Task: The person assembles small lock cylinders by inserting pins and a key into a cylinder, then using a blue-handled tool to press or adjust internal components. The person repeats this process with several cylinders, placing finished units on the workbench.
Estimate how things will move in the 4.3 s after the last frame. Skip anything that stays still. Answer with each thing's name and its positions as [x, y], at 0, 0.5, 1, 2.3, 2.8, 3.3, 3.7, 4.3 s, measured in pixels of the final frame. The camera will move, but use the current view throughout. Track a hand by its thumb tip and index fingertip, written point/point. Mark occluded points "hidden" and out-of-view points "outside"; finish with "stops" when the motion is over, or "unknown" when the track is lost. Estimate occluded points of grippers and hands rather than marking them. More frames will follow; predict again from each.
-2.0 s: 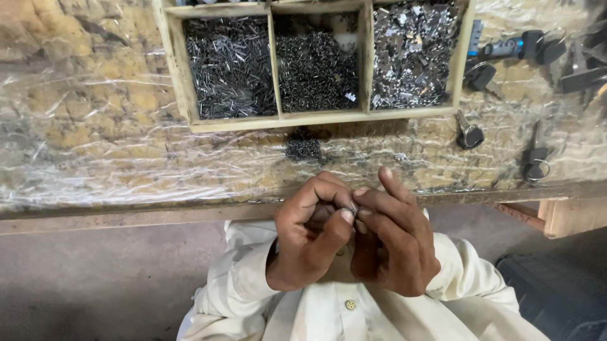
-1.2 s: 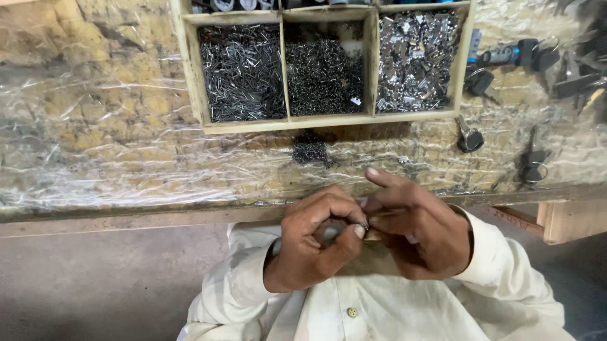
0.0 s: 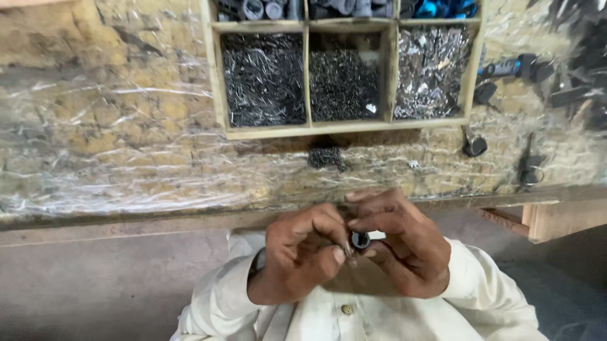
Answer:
gray lock cylinder: [360, 240] [385, 244] [375, 261] hidden [350, 219] [362, 229] [383, 260] [356, 236]
blue cylinder cap: hidden hidden hidden hidden [374, 221] [370, 229] [395, 271] [364, 237]
black-headed key with ring: [474, 145] [474, 145] [474, 145] [474, 145] [474, 145] [474, 145] [474, 145] [483, 154]
small metal shutter plate: [346, 252] [360, 245] [366, 256] hidden hidden hidden hidden hidden
left hand: [338, 250]/[344, 245] [352, 248]/[351, 246] [358, 265]/[348, 261] [368, 232]/[368, 227] [350, 230]/[346, 226] [344, 235]/[347, 211] [401, 281]/[406, 246] [364, 246]/[361, 226]
right hand: [372, 247]/[372, 223] [382, 247]/[380, 229] [389, 264]/[371, 234] [480, 39]/[469, 20] [385, 229]/[385, 201] [378, 237]/[380, 216] [397, 270]/[406, 267] [485, 164]/[489, 149]

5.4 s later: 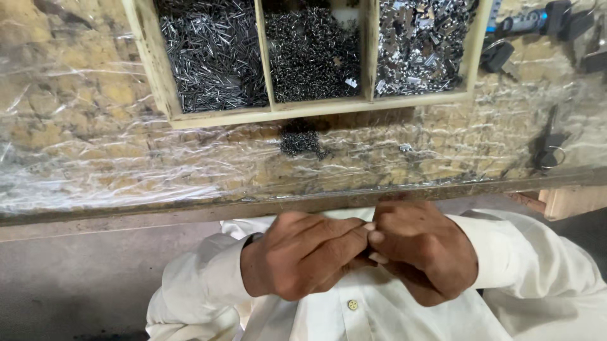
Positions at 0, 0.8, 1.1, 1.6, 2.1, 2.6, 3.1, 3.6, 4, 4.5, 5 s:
left hand: [365, 246]/[359, 224] [284, 217]/[263, 196] [281, 204]/[265, 194] [267, 188]/[257, 181] [245, 191]/[234, 190] [230, 162]/[220, 161] [234, 166]/[223, 162] [228, 164]/[218, 158] [252, 221]/[248, 200] [303, 220]/[300, 202] [339, 254]/[329, 221]
right hand: [374, 246]/[384, 239] [430, 169]/[449, 144] [431, 152]/[443, 142] [427, 153]/[442, 141] [403, 172]/[402, 159] [411, 152]/[409, 137] [418, 152]/[416, 137] [410, 162]/[409, 146] [403, 218]/[402, 200] [420, 178]/[407, 157] [369, 224]/[380, 217]

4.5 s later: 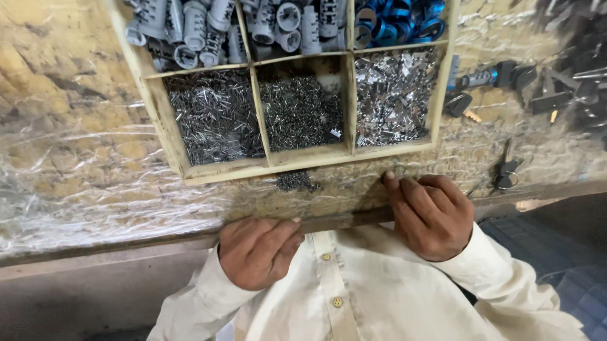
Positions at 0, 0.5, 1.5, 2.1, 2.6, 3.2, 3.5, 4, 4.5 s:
small metal shutter plate: hidden hidden [322, 253] [330, 249] [325, 244] [332, 228] [333, 232] [337, 230] [337, 230]
left hand: [298, 236]/[295, 223] [331, 271]/[321, 244] [314, 254]/[321, 251] [320, 246]/[323, 243] [319, 234]/[322, 232] [327, 228]/[325, 224] [325, 230]/[324, 228] [330, 230]/[328, 226] [330, 234]/[332, 227]
right hand: [400, 196]/[388, 179] [355, 247]/[363, 244] [378, 208]/[379, 194] [362, 194]/[364, 187] [385, 200]/[384, 195] [369, 199]/[370, 193] [366, 199]/[367, 193] [370, 223]/[366, 216] [358, 219]/[364, 214]

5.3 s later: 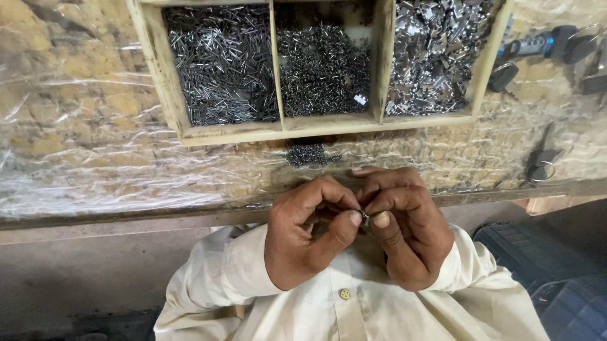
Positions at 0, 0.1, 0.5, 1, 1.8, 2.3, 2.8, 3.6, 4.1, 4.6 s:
small metal shutter plate: [363, 216] [363, 216] [362, 220] [337, 238] [315, 209] [369, 217] [378, 220] [363, 210] [352, 208] [376, 210]
left hand: [354, 218]/[351, 212] [353, 219]/[351, 213] [350, 225]/[352, 218] [328, 234]/[328, 225] [306, 210]/[318, 208] [355, 219]/[358, 215] [366, 223]/[369, 218] [353, 215]/[356, 209] [344, 214]/[346, 206] [366, 210]/[367, 201]
right hand: [381, 215]/[378, 206] [381, 216]/[377, 207] [381, 218]/[378, 212] [369, 207]/[351, 189] [357, 184]/[352, 187] [383, 211]/[392, 204] [383, 218]/[400, 214] [377, 204]/[379, 204] [371, 209]/[369, 205] [401, 228]/[394, 207]

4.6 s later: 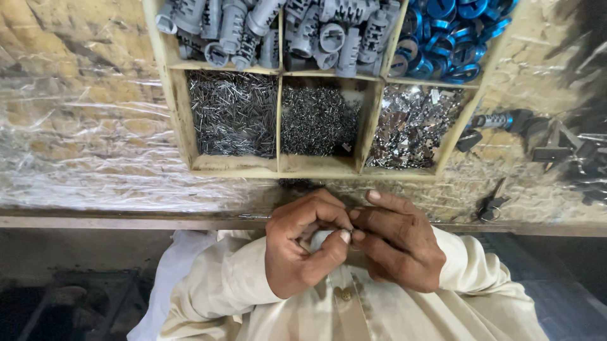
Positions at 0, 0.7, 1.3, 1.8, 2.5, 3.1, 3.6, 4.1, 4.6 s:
cream six-compartment parts tray: [330, 76] [330, 76] [330, 76] [330, 76] [330, 76] [330, 59] [336, 31] [340, 49] [340, 49]
small metal shutter plate: [350, 234] [324, 240] [321, 235] [309, 226] [300, 244] [186, 118] [179, 72] [192, 138] [287, 219]
left hand: [341, 233]/[343, 227] [313, 241]/[316, 237] [313, 237]/[317, 232] [300, 231]/[305, 227] [292, 238]/[296, 235] [181, 120]/[180, 115] [172, 82]/[175, 81] [189, 141]/[191, 140] [281, 217]/[283, 212]
right hand: [369, 249]/[365, 233] [342, 240]/[336, 240] [328, 235]/[334, 228] [355, 32]/outside [465, 62]/[485, 43] [446, 127]/[459, 109] [462, 105]/[469, 97] [504, 103]/[540, 64] [410, 13]/outside

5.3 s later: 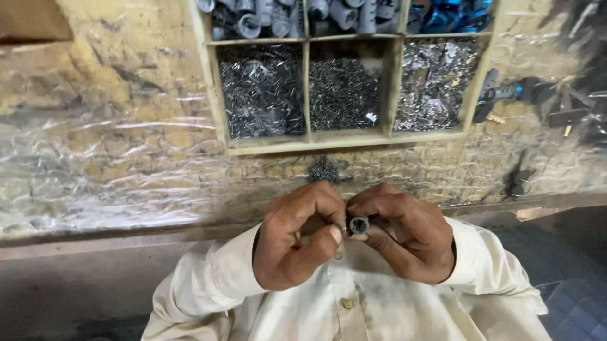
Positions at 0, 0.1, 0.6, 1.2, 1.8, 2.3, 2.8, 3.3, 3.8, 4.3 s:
gray lock cylinder: [358, 225] [363, 222] [355, 246] hidden hidden hidden hidden [353, 209] [365, 237] [375, 261]
blue cylinder cap: hidden hidden hidden hidden hidden hidden [398, 176] [382, 214] [355, 220] [386, 264]
small metal shutter plate: [342, 230] [344, 228] [342, 246] hidden hidden hidden hidden hidden hidden hidden
left hand: [333, 232]/[334, 227] [335, 231]/[333, 227] [333, 252]/[326, 250] [372, 253]/[371, 221] [362, 235]/[364, 230] [360, 248]/[362, 240] [362, 253]/[370, 246] [354, 221]/[354, 213] [345, 222]/[340, 203] [383, 274]/[384, 261]
right hand: [371, 226]/[375, 205] [367, 227]/[368, 203] [364, 243]/[361, 225] [341, 246]/[360, 216] outside [497, 34]/[502, 17] [417, 192]/[428, 170] [389, 223]/[391, 202] [365, 229]/[372, 210] [398, 266]/[414, 269]

